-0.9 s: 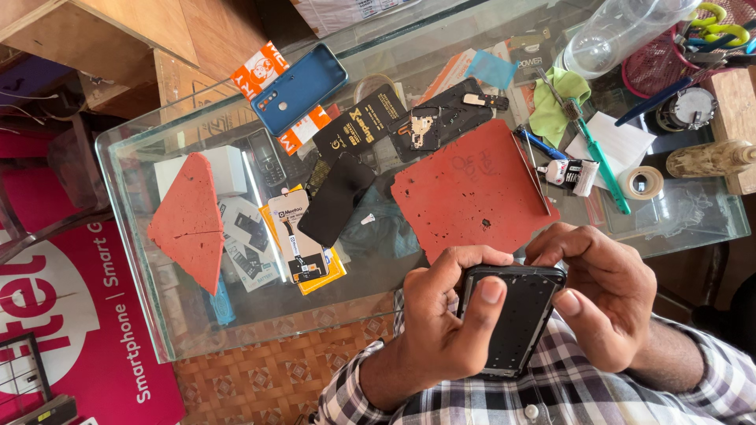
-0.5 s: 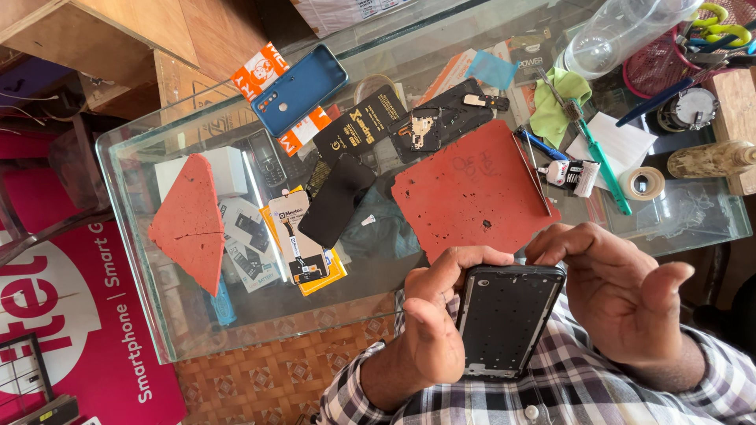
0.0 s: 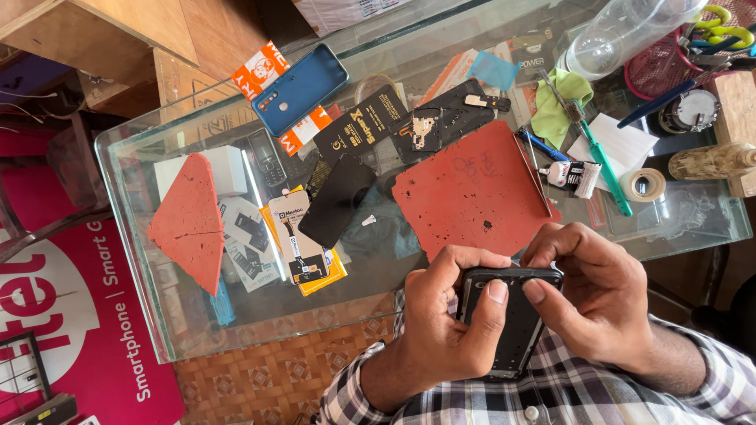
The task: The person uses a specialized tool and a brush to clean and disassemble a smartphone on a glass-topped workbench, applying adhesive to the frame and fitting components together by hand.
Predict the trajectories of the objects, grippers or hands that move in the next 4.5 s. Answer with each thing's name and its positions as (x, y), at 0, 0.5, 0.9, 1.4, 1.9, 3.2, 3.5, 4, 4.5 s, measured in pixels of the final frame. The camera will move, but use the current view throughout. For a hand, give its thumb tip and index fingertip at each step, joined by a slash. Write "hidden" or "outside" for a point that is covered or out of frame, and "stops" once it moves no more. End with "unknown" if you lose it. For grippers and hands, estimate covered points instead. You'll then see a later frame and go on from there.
right hand: (532, 286)/(540, 271) (527, 281)/(539, 274) (527, 282)/(539, 275) (528, 281)/(540, 276) (526, 285)/(541, 276) (539, 283)/(546, 273) (537, 282)/(544, 274) (542, 286)/(544, 273) (547, 284)/(544, 274)

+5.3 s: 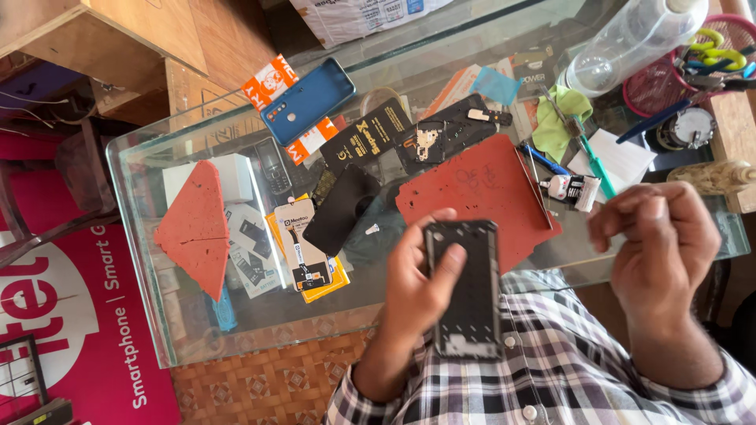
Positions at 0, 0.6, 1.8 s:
black smartphone frame: (464, 289) (445, 255) (441, 258)
left hand: (459, 250)/(452, 217) (441, 221)/(429, 198) (439, 223)/(433, 210)
right hand: (651, 211)/(618, 220) (571, 198)/(572, 174) (566, 192)/(568, 183)

